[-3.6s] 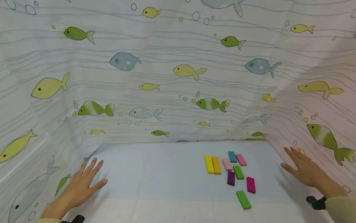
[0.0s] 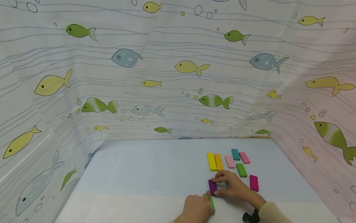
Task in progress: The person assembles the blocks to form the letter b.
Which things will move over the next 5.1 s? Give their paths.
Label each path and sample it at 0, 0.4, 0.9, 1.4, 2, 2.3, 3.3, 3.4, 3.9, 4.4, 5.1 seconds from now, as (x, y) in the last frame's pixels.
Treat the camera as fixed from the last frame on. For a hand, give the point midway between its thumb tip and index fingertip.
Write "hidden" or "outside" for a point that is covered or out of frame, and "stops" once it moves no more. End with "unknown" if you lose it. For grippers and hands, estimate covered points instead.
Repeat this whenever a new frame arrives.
light green block: (210, 201) (195, 199) (183, 199) (176, 198) (176, 197) (175, 196) stops
purple block: (213, 188) (200, 187) (188, 185) (180, 181) (174, 180) stops
left hand: (209, 204) (194, 203) (182, 201) (176, 199) (174, 198) (174, 197) (171, 195) (171, 195) (173, 197) (171, 194) (171, 193)
right hand: (211, 188) (197, 188) (185, 185) (177, 182) (170, 181) (170, 181) (172, 179) (171, 179) (171, 180) (172, 179) (208, 159)

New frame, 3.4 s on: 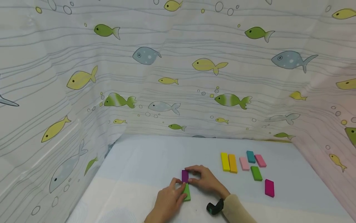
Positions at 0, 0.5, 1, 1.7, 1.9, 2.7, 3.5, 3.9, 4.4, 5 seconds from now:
yellow block: (225, 162) (225, 162) (225, 162) (225, 162) (225, 162) (223, 161) (204, 158) (192, 154) (186, 159) (186, 161)
right hand: (184, 175) (183, 176) (184, 175) (221, 159) (222, 161) (219, 163) (201, 160) (188, 157) (182, 162) (181, 164)

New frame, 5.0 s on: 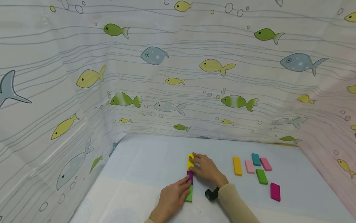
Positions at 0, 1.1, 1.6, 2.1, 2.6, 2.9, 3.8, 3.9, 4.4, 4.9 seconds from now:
orange block: (238, 166) (238, 166) (238, 166) (238, 166) (238, 166) (238, 166) (237, 166) (237, 166) (231, 161) (223, 157)
right hand: (186, 165) (186, 166) (186, 166) (187, 166) (190, 162) (203, 159) (233, 166) (232, 165) (227, 161) (219, 157)

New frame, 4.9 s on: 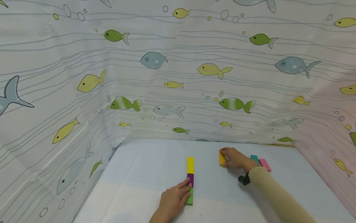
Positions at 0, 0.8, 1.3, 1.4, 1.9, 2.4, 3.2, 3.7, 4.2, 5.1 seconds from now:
orange block: (222, 159) (213, 154) (210, 152) (209, 152) (203, 152) (199, 150) (195, 148) (193, 149) stops
right hand: (218, 159) (210, 155) (207, 153) (206, 153) (201, 154) (196, 151) (192, 149) (190, 151) stops

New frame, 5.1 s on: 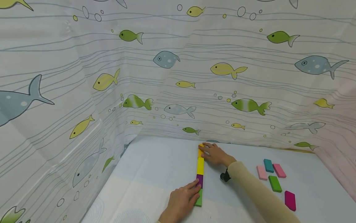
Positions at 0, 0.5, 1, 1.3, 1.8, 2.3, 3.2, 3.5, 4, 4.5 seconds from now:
pale pink block: (262, 172) (262, 172) (262, 172) (262, 172) hidden hidden (264, 173) (264, 173) (260, 172) (247, 171)
right hand: (198, 152) (197, 152) (197, 153) (200, 153) (218, 158) (240, 167) (257, 174) (259, 173) (259, 174) (246, 173)

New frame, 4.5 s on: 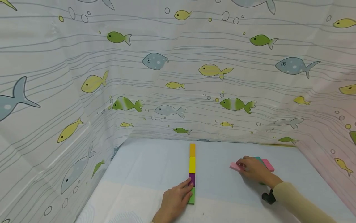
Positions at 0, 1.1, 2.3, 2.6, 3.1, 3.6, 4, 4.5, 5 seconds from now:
pale pink block: (236, 167) (212, 164) (202, 162) stops
right hand: (235, 169) (211, 167) (200, 164) stops

